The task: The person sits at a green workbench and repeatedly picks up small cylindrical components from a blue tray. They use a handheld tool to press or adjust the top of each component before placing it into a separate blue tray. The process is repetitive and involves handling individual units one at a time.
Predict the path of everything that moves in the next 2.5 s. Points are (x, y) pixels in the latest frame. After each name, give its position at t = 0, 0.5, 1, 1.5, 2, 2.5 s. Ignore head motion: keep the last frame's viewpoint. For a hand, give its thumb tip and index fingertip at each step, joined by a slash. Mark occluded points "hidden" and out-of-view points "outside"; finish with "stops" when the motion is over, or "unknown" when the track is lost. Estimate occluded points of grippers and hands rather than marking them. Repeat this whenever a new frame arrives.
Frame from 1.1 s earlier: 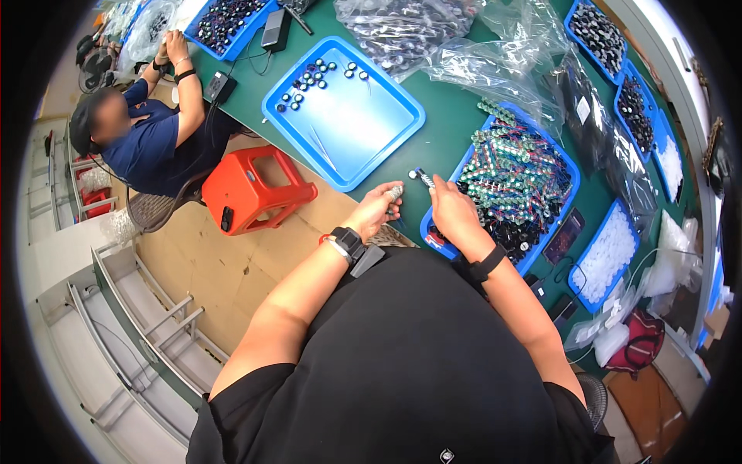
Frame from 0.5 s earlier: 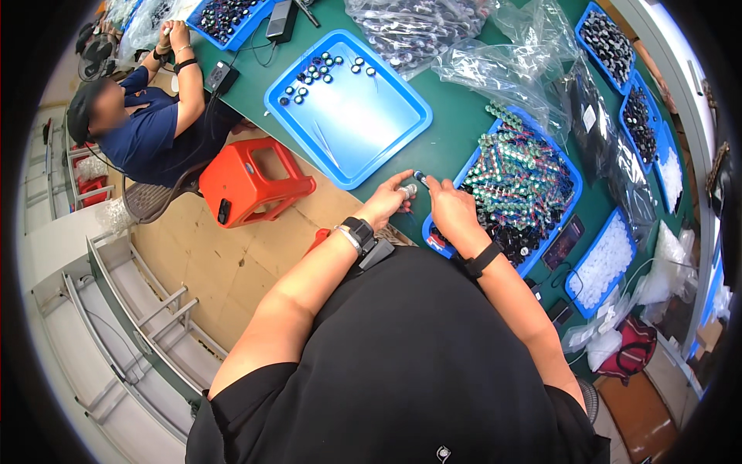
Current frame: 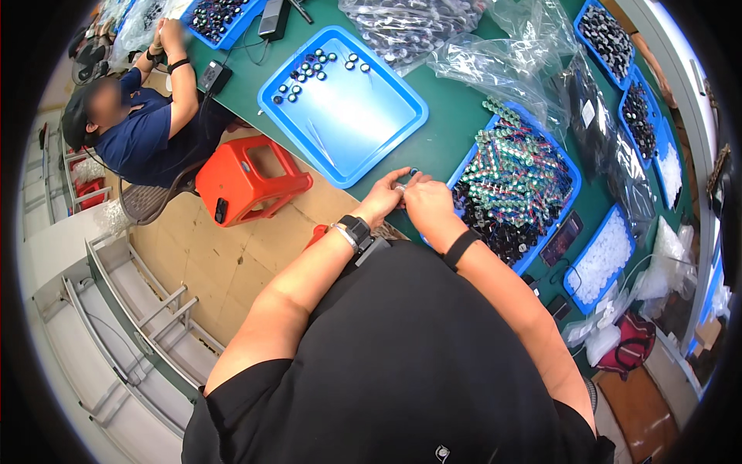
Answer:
dark pen-like hand tool: (415, 175) (453, 167) (441, 176) (487, 173) (469, 218) (501, 221)
small pale green strip of round pieces: (399, 187) (425, 190) (434, 210) (362, 134) (445, 183) hidden
left hand: (408, 184)/(410, 168) (422, 191)/(424, 174) (431, 212)/(439, 194) (377, 131)/(366, 119) (453, 179)/(459, 194) (436, 233)/(440, 229)
right hand: (417, 195)/(420, 181) (441, 178)/(446, 174) (438, 198)/(441, 203) (479, 188)/(473, 195) (465, 223)/(472, 221) (489, 221)/(487, 219)

